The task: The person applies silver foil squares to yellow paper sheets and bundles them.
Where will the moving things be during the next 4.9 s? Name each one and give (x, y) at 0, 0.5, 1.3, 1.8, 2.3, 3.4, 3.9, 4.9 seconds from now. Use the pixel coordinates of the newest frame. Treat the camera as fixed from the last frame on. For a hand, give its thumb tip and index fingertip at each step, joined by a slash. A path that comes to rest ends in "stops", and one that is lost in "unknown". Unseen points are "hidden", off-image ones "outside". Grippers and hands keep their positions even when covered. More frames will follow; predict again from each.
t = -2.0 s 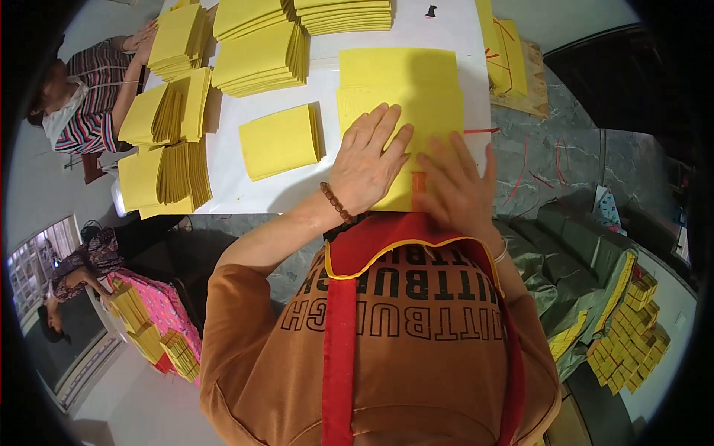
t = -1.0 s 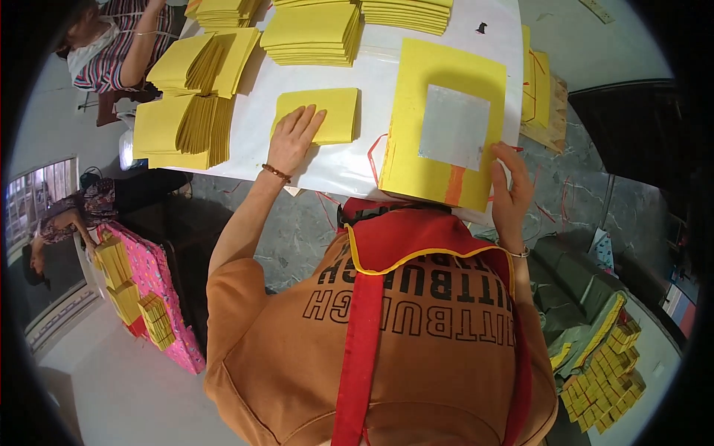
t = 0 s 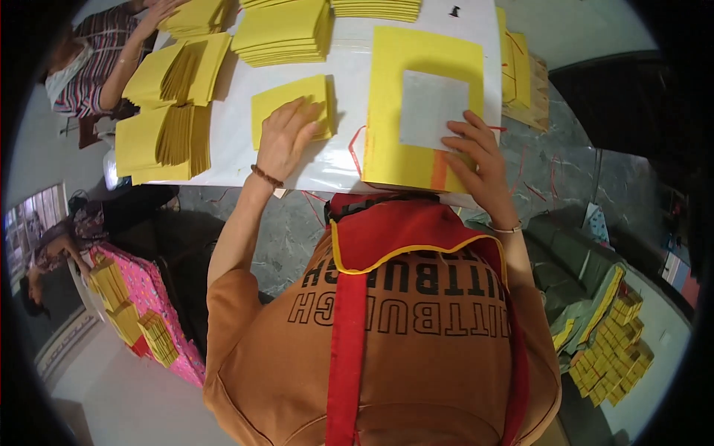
yellow paper sheets with silver foil: (426, 109) (428, 109) (425, 107) (427, 111) (425, 128) (425, 110) (424, 109) (293, 115)
left hand: (320, 133)/(322, 110) (403, 169)/(409, 157) (394, 148)/(394, 149) (388, 155)/(398, 130) (373, 158)/(375, 148) (422, 136)/(433, 107) (422, 145)/(431, 107) (296, 141)/(302, 110)
right hand: (448, 158)/(447, 141) (480, 144)/(459, 140) (462, 159)/(456, 137) (463, 145)/(461, 128) (463, 179)/(466, 161) (461, 126)/(468, 106) (454, 161)/(452, 130) (493, 139)/(480, 129)

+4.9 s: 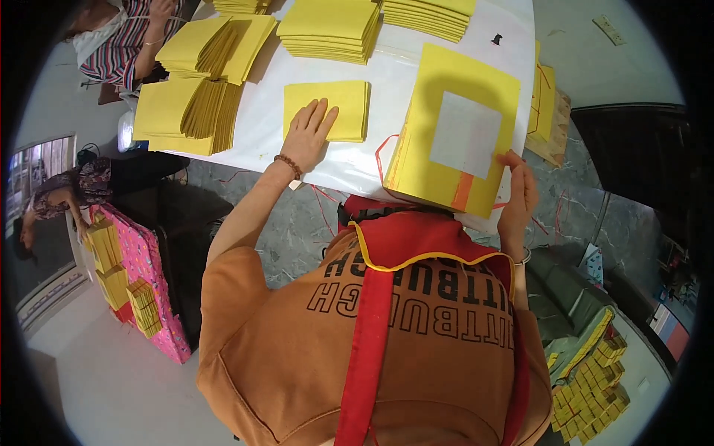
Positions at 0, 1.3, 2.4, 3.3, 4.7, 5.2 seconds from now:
left hand: (322, 137)/(335, 108) (431, 175)/(429, 170) (425, 167)/(423, 167) (421, 172)/(422, 168) (415, 114)/(401, 114) (458, 150)/(471, 115)
right hand: (515, 169)/(504, 157) (509, 171)/(478, 162) (522, 193)/(479, 159) (481, 184)/(475, 166) (487, 140)/(496, 123) (483, 149)/(496, 131)

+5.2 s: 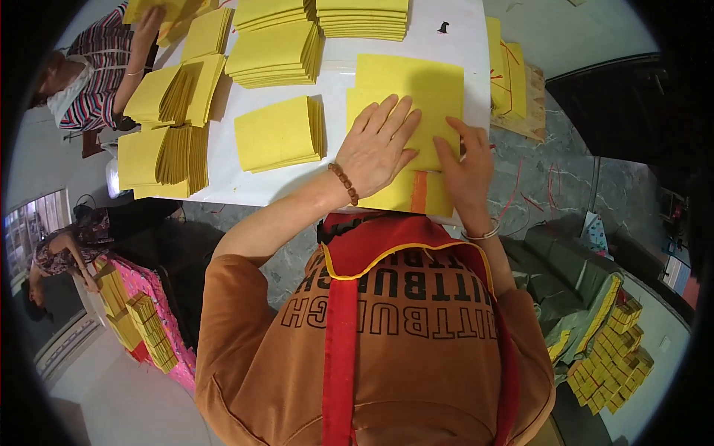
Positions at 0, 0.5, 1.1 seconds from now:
yellow paper sheets with silver foil: (404, 129) (405, 126) (267, 125)
left hand: (412, 152)/(417, 114) (413, 170)/(422, 129) (266, 150)/(272, 119)
right hand: (438, 146)/(451, 123) (424, 189)/(433, 145) (464, 161)/(457, 138)

